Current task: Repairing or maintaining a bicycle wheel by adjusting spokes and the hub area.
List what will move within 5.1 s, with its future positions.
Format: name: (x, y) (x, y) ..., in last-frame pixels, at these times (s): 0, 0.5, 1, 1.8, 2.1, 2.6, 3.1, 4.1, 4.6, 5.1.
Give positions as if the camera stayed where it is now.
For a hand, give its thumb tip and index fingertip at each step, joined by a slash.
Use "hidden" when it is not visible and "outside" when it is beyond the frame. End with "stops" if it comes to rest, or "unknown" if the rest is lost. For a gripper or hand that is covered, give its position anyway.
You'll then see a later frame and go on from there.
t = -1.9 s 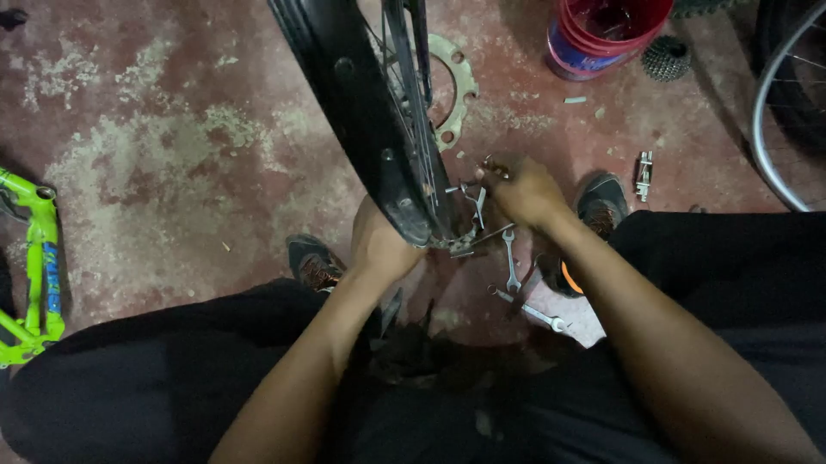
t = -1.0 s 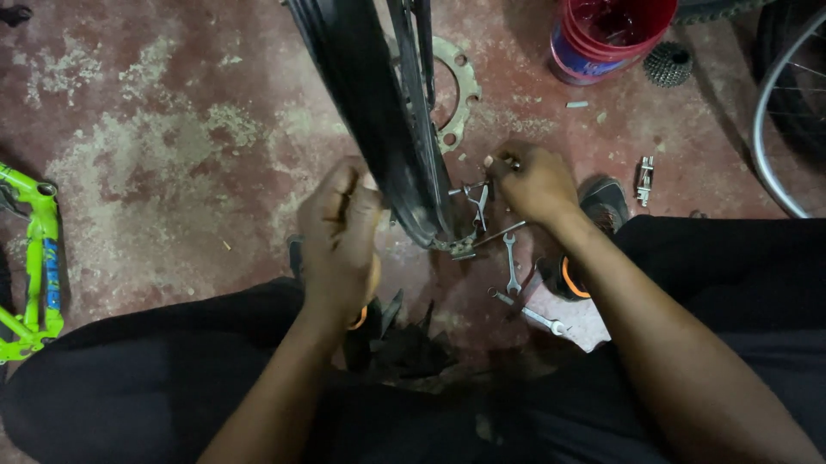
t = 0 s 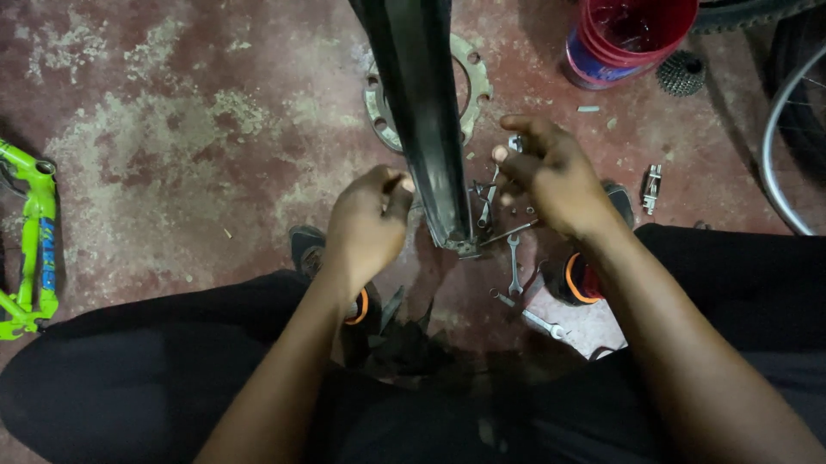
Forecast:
black bicycle wheel: (421, 110) (415, 111) (412, 107) (413, 107) (412, 106) (411, 104) (443, 103) (467, 95) (413, 102) (382, 103)
left hand: (405, 183)/(410, 188) (400, 217)/(405, 198) (395, 196)/(396, 194) (402, 187)/(390, 203) (408, 187)/(400, 185) (406, 194)/(408, 196) (413, 217)/(414, 201) (425, 210)/(422, 200) (424, 206)/(421, 202) (402, 186)/(417, 170)
right hand: (502, 155)/(505, 127) (499, 143)/(511, 131) (497, 139)/(502, 134) (495, 142)/(500, 139) (517, 163)/(507, 160) (509, 175)/(497, 176) (501, 176)/(503, 178) (500, 198)/(507, 199) (476, 189)/(475, 181) (508, 170)/(491, 146)

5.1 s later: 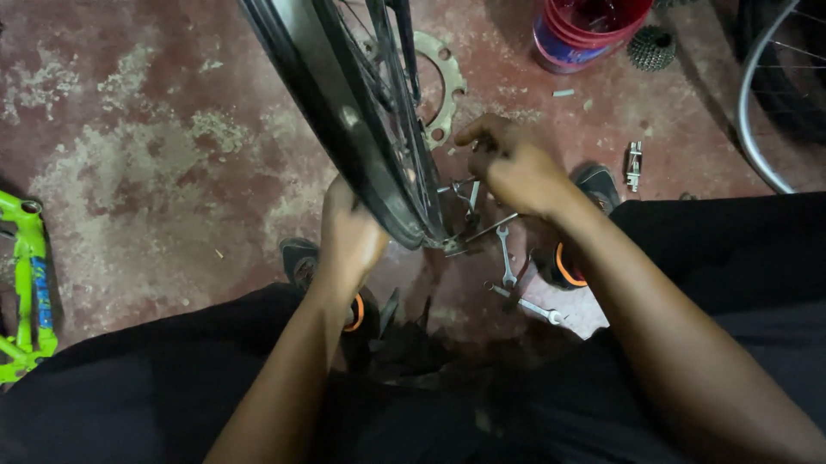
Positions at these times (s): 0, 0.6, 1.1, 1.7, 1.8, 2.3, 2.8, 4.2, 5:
black bicycle wheel: (351, 113) (367, 121) (373, 113) (373, 104) (375, 103) (366, 100) (371, 110) (362, 110) (363, 109)
small silver spoke wrench: (475, 144) (465, 129) (452, 132) hidden hidden hidden hidden (510, 148) hidden
left hand: (379, 191)/(392, 174) (362, 180)/(382, 194) (368, 177)/(384, 189) (376, 177)/(398, 180) (368, 171)/(386, 171) (369, 170)/(383, 179) (367, 172)/(386, 177) (378, 178)/(396, 177) (376, 174)/(398, 178)
right hand: (481, 165)/(463, 143) (463, 140)/(463, 121) (449, 142)/(446, 125) (491, 125)/(480, 128) (502, 120)/(488, 127) (486, 185)/(472, 174) (481, 165)/(499, 183) (488, 150)/(491, 159) (488, 175)/(491, 189)

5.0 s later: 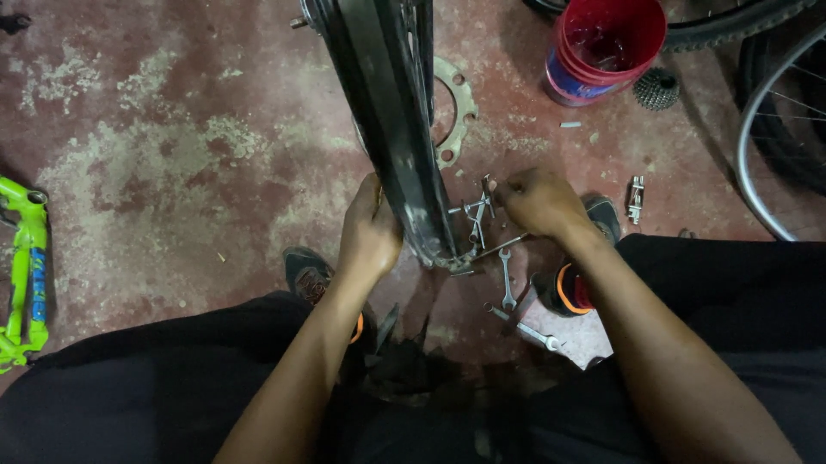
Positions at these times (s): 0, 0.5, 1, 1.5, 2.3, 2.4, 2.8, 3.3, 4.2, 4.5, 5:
left hand: (392, 184)/(412, 189) (397, 185)/(410, 173) (399, 195)/(410, 168) (403, 201)/(417, 171) (336, 169)/(373, 191) (342, 169)/(374, 191) (349, 171)/(374, 203) (353, 175)/(382, 199) (363, 178)/(392, 197) (370, 179)/(399, 194) (373, 179)/(399, 195)
right hand: (499, 193)/(500, 206) (498, 196)/(507, 213) (499, 198)/(507, 210) (508, 179)/(510, 192) (483, 175)/(472, 151) (479, 164)/(474, 145) (478, 150)/(484, 143) (474, 158)/(480, 147) (508, 167)/(501, 164) (502, 212)/(499, 201) (496, 195)/(497, 203)

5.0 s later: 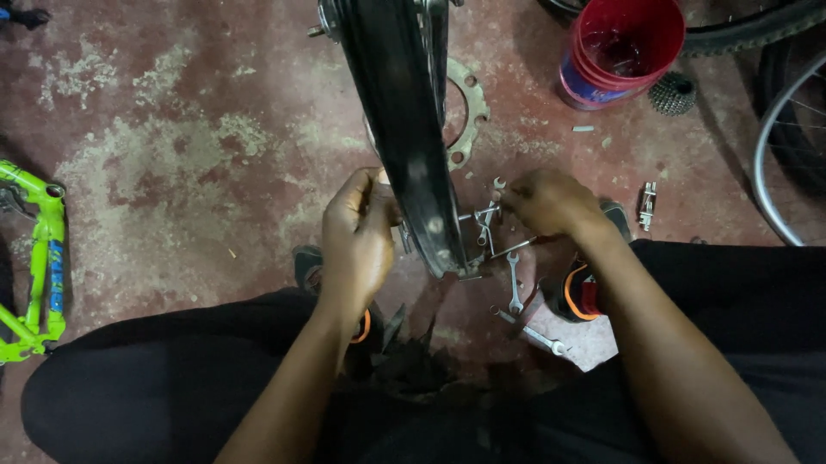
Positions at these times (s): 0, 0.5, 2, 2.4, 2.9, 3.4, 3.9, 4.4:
black bicycle wheel: (401, 125) (401, 126) (393, 125) (395, 125) (391, 127) (392, 125) (394, 130) (379, 130)
small silver spoke wrench: hidden hidden hidden hidden (505, 165) (494, 167) (503, 148) (503, 148)
left hand: (386, 176)/(411, 192) (406, 181)/(420, 187) (378, 170)/(406, 184) (394, 184)/(410, 168) (405, 186)/(416, 161) (396, 190)/(405, 159) (421, 182)/(413, 140) (431, 177)/(430, 142)
right hand: (506, 195)/(507, 204) (504, 184)/(514, 198) (500, 206)/(509, 213) (509, 181)/(512, 185) (511, 175)/(486, 145) (501, 185)/(475, 148) (500, 164)/(501, 135) (500, 167)/(498, 139)

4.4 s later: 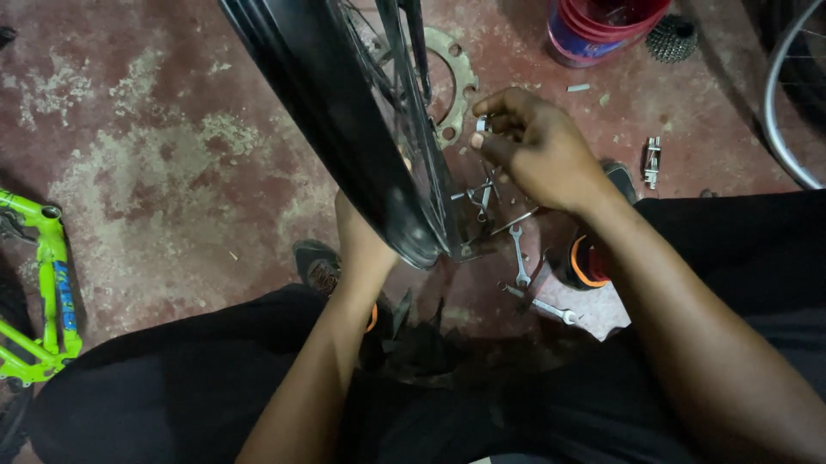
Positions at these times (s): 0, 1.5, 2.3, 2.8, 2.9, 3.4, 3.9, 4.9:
black bicycle wheel: (346, 122) (345, 119) (346, 119) (346, 119) (344, 119) (335, 118) (329, 120) (344, 122)
small silver spoke wrench: (481, 125) (473, 132) (470, 135) (467, 138) (467, 138) (470, 137) (466, 138) (463, 140)
left hand: (407, 166)/(401, 129) (393, 184)/(400, 171) (401, 178)/(398, 145) (388, 171)/(407, 144) (388, 170)/(406, 143) (386, 157)/(400, 133) (373, 178)/(379, 162) (373, 187)/(375, 170)
right hand: (480, 145)/(475, 116) (474, 149)/(472, 125) (472, 150)/(469, 128) (474, 154)/(465, 135) stops

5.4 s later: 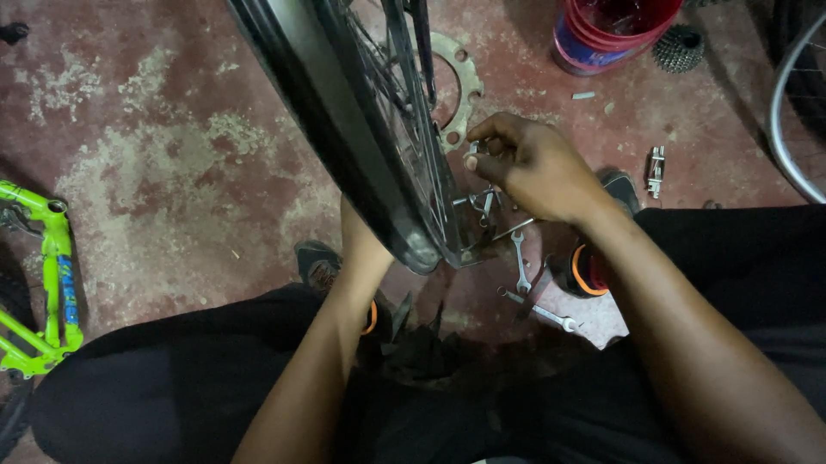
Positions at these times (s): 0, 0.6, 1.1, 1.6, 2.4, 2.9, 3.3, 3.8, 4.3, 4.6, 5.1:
black bicycle wheel: (351, 125) (349, 127) (350, 129) (352, 130) (348, 131) (352, 131) (356, 130) (356, 132) (345, 133) (358, 136) (362, 138)
small silver spoke wrench: (474, 148) (474, 150) (525, 143) (525, 145) (525, 148) (522, 151) (515, 152) (500, 152) (494, 150) stops
left hand: (381, 189)/(381, 173) (384, 189)/(382, 173) (380, 169)/(372, 142) (377, 167)/(362, 134) (385, 186)/(379, 144) (371, 189)/(370, 170) (370, 199)/(372, 185) (378, 188)/(387, 173) (385, 184)/(404, 175) (382, 183)/(404, 173) (364, 170)/(387, 153)
right hand: (480, 165)/(472, 145) (477, 169)/(470, 150) (495, 144)/(502, 156) (497, 179)/(509, 189) (505, 149)/(507, 160) (505, 152)/(506, 160) (504, 162)/(499, 157) (492, 163)/(488, 148) (486, 163)/(482, 148) (484, 163)/(482, 152) (482, 165)/(480, 156)

